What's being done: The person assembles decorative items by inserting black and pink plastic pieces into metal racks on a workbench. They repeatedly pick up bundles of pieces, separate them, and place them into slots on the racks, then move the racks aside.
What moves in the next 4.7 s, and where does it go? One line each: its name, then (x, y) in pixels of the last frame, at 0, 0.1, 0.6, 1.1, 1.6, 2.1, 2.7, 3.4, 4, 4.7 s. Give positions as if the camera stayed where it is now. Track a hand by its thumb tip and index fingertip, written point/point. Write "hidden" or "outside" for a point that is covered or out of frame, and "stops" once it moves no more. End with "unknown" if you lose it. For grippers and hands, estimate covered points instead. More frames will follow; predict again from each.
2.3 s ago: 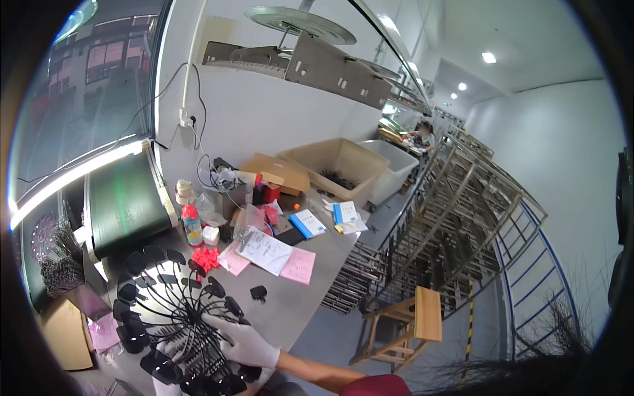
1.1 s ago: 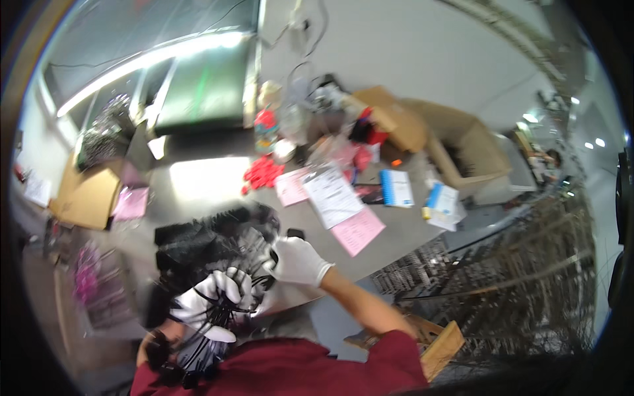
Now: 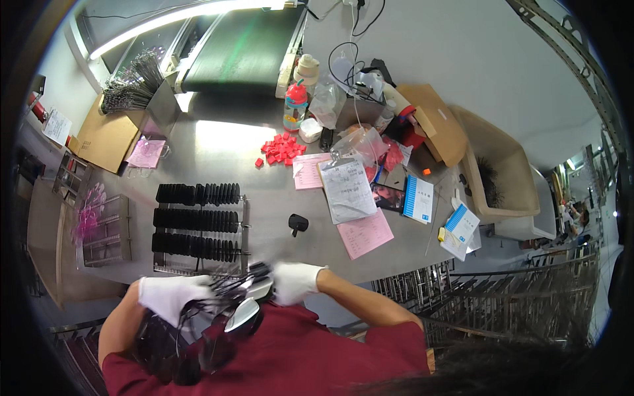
bunch of black lens wheels on spoked runners: (203, 317) (164, 311) (183, 289) (244, 279) (248, 320) (252, 307) (278, 285) (322, 252) (388, 227) (410, 248)
left hand: (191, 333)/(207, 310) (170, 330)/(176, 299) (189, 321)/(187, 289) (200, 303)/(222, 278) (190, 327)/(220, 323) (227, 336)/(255, 320) (259, 325)/(281, 296) (324, 271)/(341, 253) (376, 266)/(402, 255) (411, 269)/(424, 262)
right hand: (277, 291)/(273, 283) (304, 260)/(304, 254) (291, 229)/(284, 220) (279, 285)/(284, 251) (281, 351)/(287, 348) (305, 308)/(299, 276) (361, 326)/(360, 322) (376, 311)/(378, 304) (357, 301)/(350, 306) (402, 305)/(396, 301)

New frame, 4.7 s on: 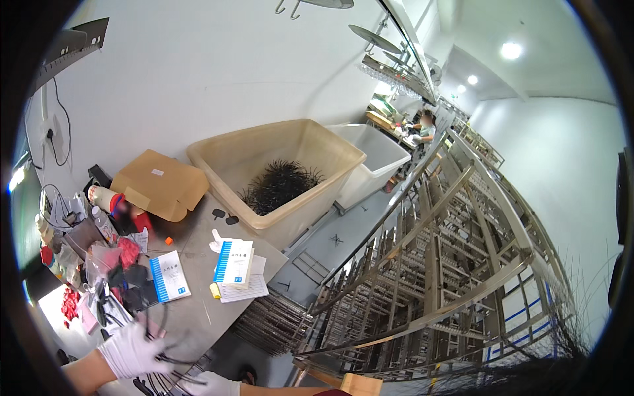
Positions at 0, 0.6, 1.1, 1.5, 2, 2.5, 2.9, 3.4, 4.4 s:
bunch of black lens wheels on spoked runners: (144, 346) (145, 362) (102, 393) hidden hidden hidden hidden hidden hidden
left hand: (160, 364)/(163, 353) outside/(159, 382) unknown
right hand: outside/(191, 395) outside outside unknown

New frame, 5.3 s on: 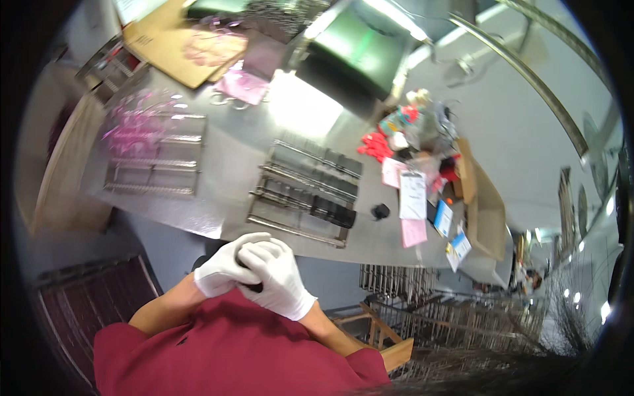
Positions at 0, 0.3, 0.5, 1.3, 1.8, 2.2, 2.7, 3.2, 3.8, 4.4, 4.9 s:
stack of loose black lenses: (252, 277) (256, 273) (282, 249) (260, 222) (303, 235) (325, 240) (336, 245) (332, 246) (341, 244) hidden hidden
left hand: (257, 284)/(268, 237) (267, 277)/(274, 247) (257, 262)/(258, 237) (222, 235)/(225, 235) (238, 216)/(236, 215) (241, 211)/(235, 205) (308, 246)/(302, 256) (312, 253)/(307, 262) (314, 251)/(306, 256) (314, 253)/(310, 257) (281, 256)/(297, 236)
right hand: (245, 280)/(242, 256) (248, 276)/(245, 254) (283, 256)/(282, 230) (262, 231)/(264, 201) (297, 247)/(306, 217) (312, 256)/(322, 229) (330, 258)/(345, 231) (326, 258)/(326, 237) (330, 257)/(340, 233) (312, 245)/(309, 222) (314, 250)/(313, 222)

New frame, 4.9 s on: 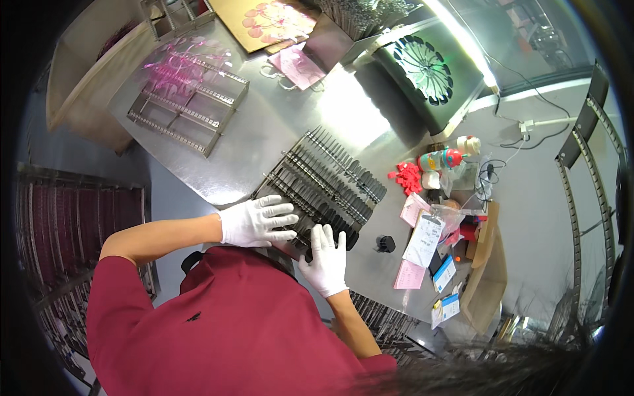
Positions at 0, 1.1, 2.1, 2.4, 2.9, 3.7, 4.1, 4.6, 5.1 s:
metal rack of black lenses: (320, 193) (324, 193) (329, 197) (336, 195) (345, 194) (345, 187) (346, 186) (345, 186) (341, 187)
thin metal rod: hidden hidden (323, 51) (294, 92) (257, 156) (255, 166) (260, 180) (285, 190) hidden
left hand: (269, 247)/(292, 235) (254, 219)/(276, 212) outside (249, 43)/(249, 45) (217, 88)/(218, 91) (205, 109)/(212, 112) (204, 125)/(209, 132) (243, 156)/(252, 158) (250, 167)/(251, 182)
right hand: (304, 255)/(315, 227) (298, 243)/(311, 220) (341, 262)/(341, 259) (360, 258)/(357, 258) (372, 253)/(371, 253) (374, 244)/(377, 241) (378, 242)/(382, 236) (378, 242)/(381, 238) (374, 239)/(375, 237)

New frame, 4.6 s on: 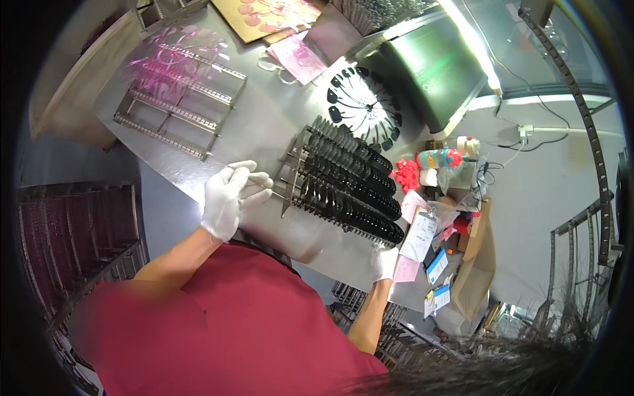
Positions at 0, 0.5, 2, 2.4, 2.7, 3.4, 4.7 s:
metal rack of black lenses: (344, 183) (344, 185) (315, 166) (343, 160) (357, 156) (400, 266) (517, 344)
small red clip: hidden hidden (355, 229) (365, 193) (359, 172) (396, 221) (504, 253)
empty metal rack: (586, 249) (586, 249) (586, 249) (586, 249) (586, 249) (586, 249) (598, 171)
left hand: (244, 166)/(253, 166) (251, 175)/(253, 191) (281, 179)/(271, 185) (309, 175)/(300, 174) (318, 168)/(318, 164) unknown
right hand: (376, 241)/(379, 237) (372, 238)/(374, 235) (356, 224)/(354, 220) (363, 195)/(367, 192) (354, 178)/(363, 175) (429, 260)/(415, 269) (507, 327)/(492, 331)

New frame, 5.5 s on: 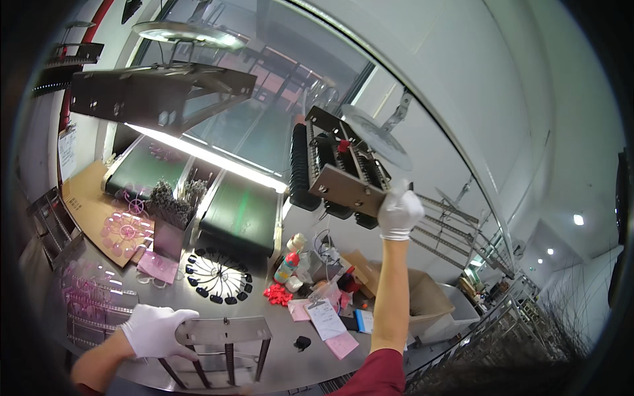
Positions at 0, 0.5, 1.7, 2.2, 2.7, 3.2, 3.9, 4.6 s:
metal rack of black lenses: (342, 168) (64, 71) stops
small red clip: (343, 147) hidden hidden hidden hidden hidden (94, 51) (94, 51)
black lens wheel: (218, 274) (214, 272) (206, 328) (206, 328) (206, 328) (206, 328) (206, 328) hidden
pink lens wheel: (127, 233) (127, 233) (127, 233) (102, 246) hidden (54, 329) hidden hidden
pink lens wheel: (89, 285) (89, 285) (89, 285) (89, 285) (94, 271) (60, 321) hidden hidden
left hand: (200, 360)/(191, 318) (210, 357)/(193, 349) (82, 357)/(85, 354) (66, 304)/(72, 291) unknown
right hand: (399, 180)/(392, 198) (244, 276)/(245, 275) (144, 234)/(149, 222) (112, 240)/(113, 224) (105, 281)/(108, 265) (74, 335)/(63, 311) (84, 341)/(64, 331) (82, 313)/(70, 305)

